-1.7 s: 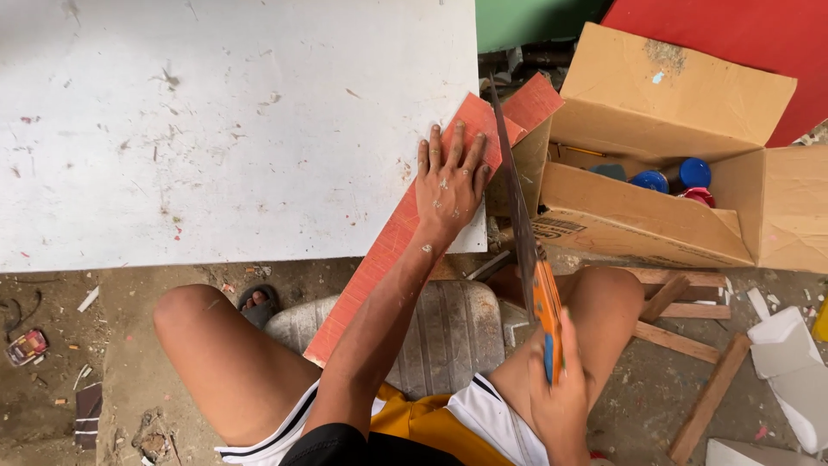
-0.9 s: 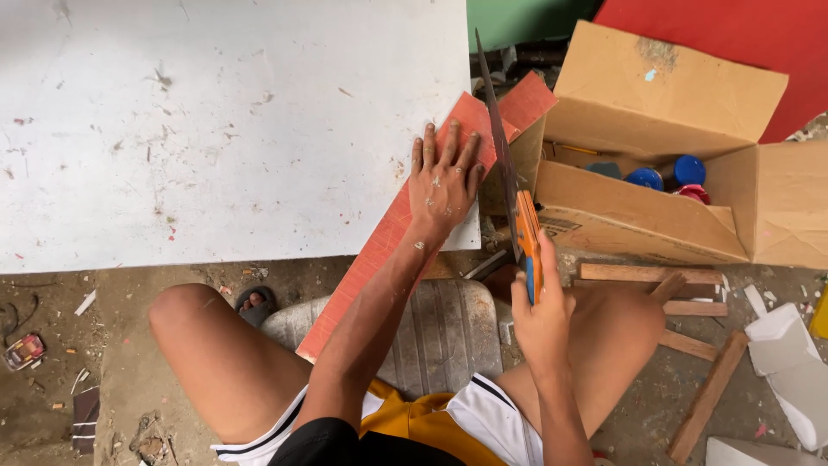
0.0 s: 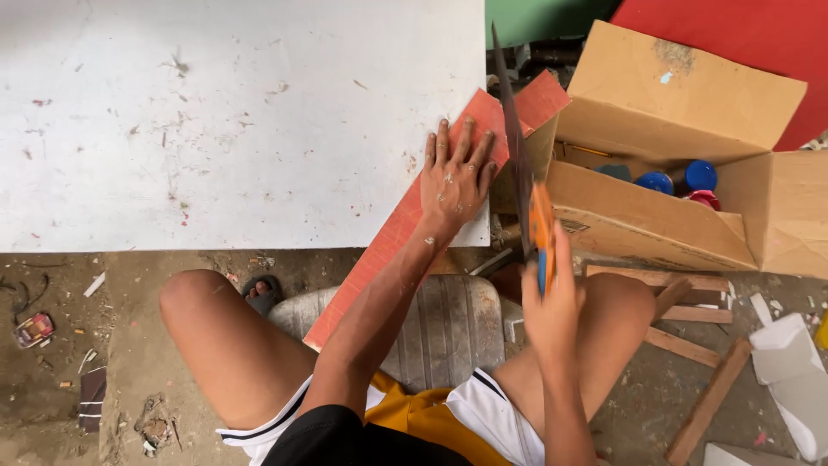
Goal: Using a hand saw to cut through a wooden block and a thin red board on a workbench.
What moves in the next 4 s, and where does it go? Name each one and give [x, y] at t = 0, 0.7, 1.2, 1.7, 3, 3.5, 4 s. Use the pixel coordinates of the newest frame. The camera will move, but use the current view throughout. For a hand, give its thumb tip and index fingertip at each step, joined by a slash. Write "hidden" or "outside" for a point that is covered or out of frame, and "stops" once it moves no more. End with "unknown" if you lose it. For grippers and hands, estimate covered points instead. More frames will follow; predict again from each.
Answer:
hand saw with orange and blue handle: [521, 168] [519, 130] [513, 128] [516, 128] [523, 141] [544, 179] [530, 182]
long thin red board: [408, 224] [407, 225] [407, 225] [408, 225] [409, 229] [457, 263] [455, 263]
left hand: [490, 164]/[489, 133] [492, 163]/[488, 133] [491, 162]/[487, 131] [490, 162]/[488, 131] [492, 161]/[487, 133] [485, 161]/[467, 149] [485, 161]/[467, 149]
right hand: [533, 269]/[556, 227] [533, 214]/[558, 164] [526, 220]/[543, 173] [533, 219]/[555, 172] [541, 238]/[568, 188] [543, 280]/[589, 232] [532, 281]/[578, 236]

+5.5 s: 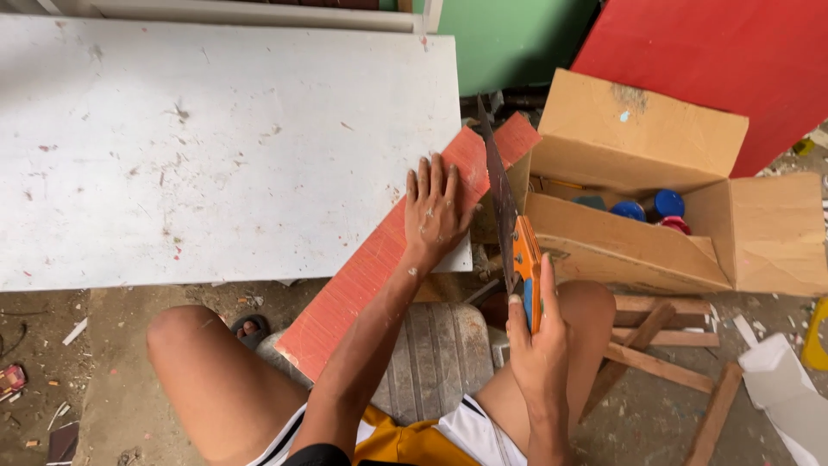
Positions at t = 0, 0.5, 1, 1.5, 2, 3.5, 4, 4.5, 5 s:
hand saw with orange and blue handle: [507, 214] [517, 206] [484, 183] [512, 263] [501, 241] [485, 143] [492, 184] [528, 189] [490, 161]
long thin red board: [386, 256] [381, 260] [388, 259] [388, 259] [387, 255] [390, 257] [391, 258] [384, 250] [394, 276]
left hand: [480, 203]/[452, 164] [488, 216]/[473, 179] [466, 195]/[454, 168] [467, 195]/[458, 163] [467, 193]/[455, 163] [467, 192]/[456, 164] [468, 194]/[457, 166] [474, 195]/[463, 171] [452, 200]/[427, 192]
right hand: [518, 303]/[551, 258] [518, 300]/[557, 255] [497, 275]/[524, 235] [533, 365]/[563, 313] [518, 342]/[541, 286] [505, 216]/[522, 170] [512, 269]/[534, 223] [525, 261]/[571, 219] [504, 244]/[526, 201]

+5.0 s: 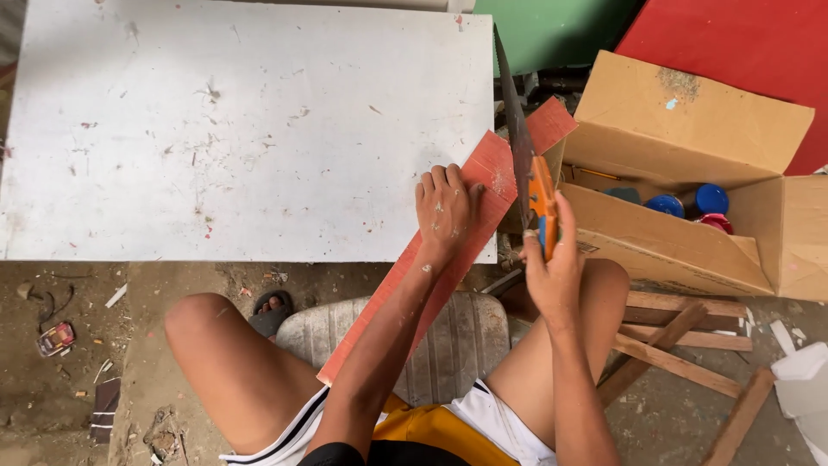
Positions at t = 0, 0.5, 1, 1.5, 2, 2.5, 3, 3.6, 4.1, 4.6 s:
hand saw with orange and blue handle: [523, 149] [548, 158] [546, 156] [535, 152] [536, 232] [520, 148] [526, 160] [522, 156] [545, 248] [519, 154]
long thin red board: [417, 261] [432, 262] [438, 266] [451, 264] [426, 248] [428, 251] [419, 253] stops
left hand: [479, 187]/[453, 178] [471, 179]/[457, 181] [485, 174]/[473, 171] [476, 177]/[493, 147] [469, 174]/[487, 149] [470, 181]/[491, 152] [506, 204]/[488, 159] [498, 183]/[494, 153] stops
right hand: [532, 236]/[559, 192] [560, 250]/[595, 222] [551, 226]/[573, 196] [551, 187]/[559, 148] [555, 313]/[572, 269] [530, 178]/[536, 138] [552, 171]/[554, 136] [538, 199]/[544, 161] [573, 329]/[584, 279] [537, 180]/[537, 140]

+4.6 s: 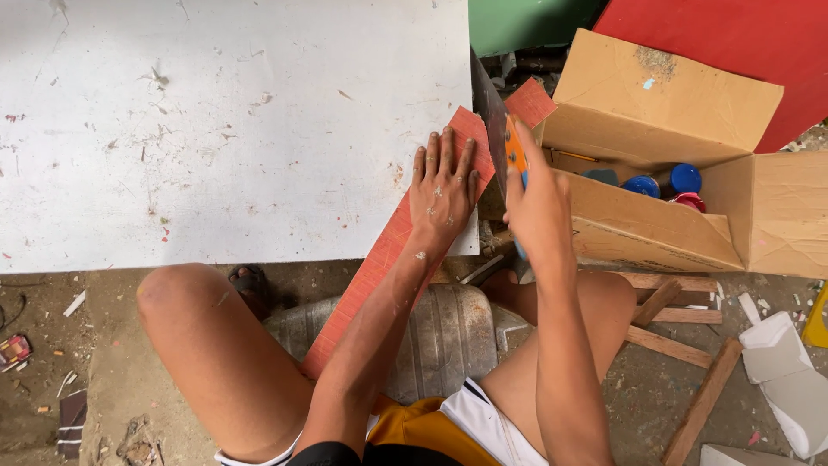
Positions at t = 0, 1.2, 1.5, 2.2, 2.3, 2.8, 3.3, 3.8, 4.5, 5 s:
hand saw with orange and blue handle: [499, 142] [526, 255] [506, 181] [520, 241] [521, 235] [490, 130] [503, 168] [507, 146] [508, 171] [539, 257]
right hand: [519, 170]/[518, 126] [553, 353]/[553, 279] [524, 245]/[526, 179] [545, 343]/[556, 277] [551, 323]/[559, 249] [502, 194]/[508, 128] [521, 220]/[525, 159] [522, 218]/[535, 157] [523, 257]/[536, 207] [563, 357]/[574, 301]

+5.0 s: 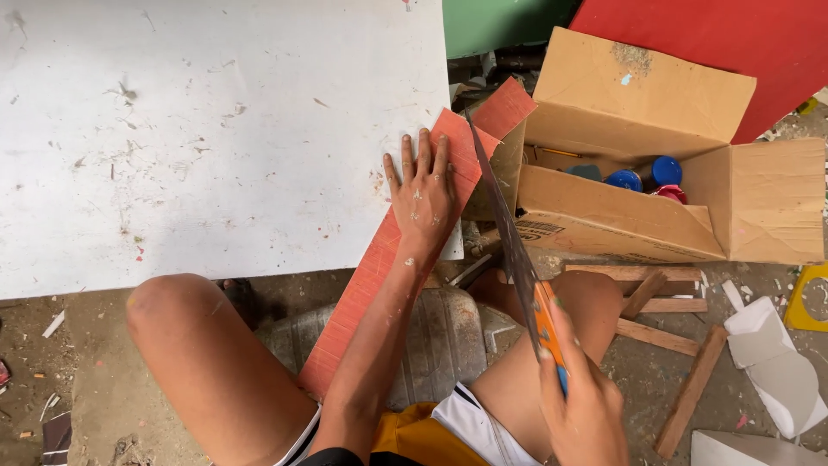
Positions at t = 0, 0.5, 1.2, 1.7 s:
hand saw with orange and blue handle: [520, 261] [472, 120] [486, 139] [519, 148]
long thin red board: [388, 259] [390, 251] [418, 267] [429, 272]
left hand: [443, 168]/[442, 135] [448, 167]/[443, 136] [449, 144]/[426, 144] [434, 153]/[422, 156]
right hand: [547, 361]/[555, 305] [497, 182]/[498, 138] [504, 188]/[515, 147] [529, 206]/[556, 172]

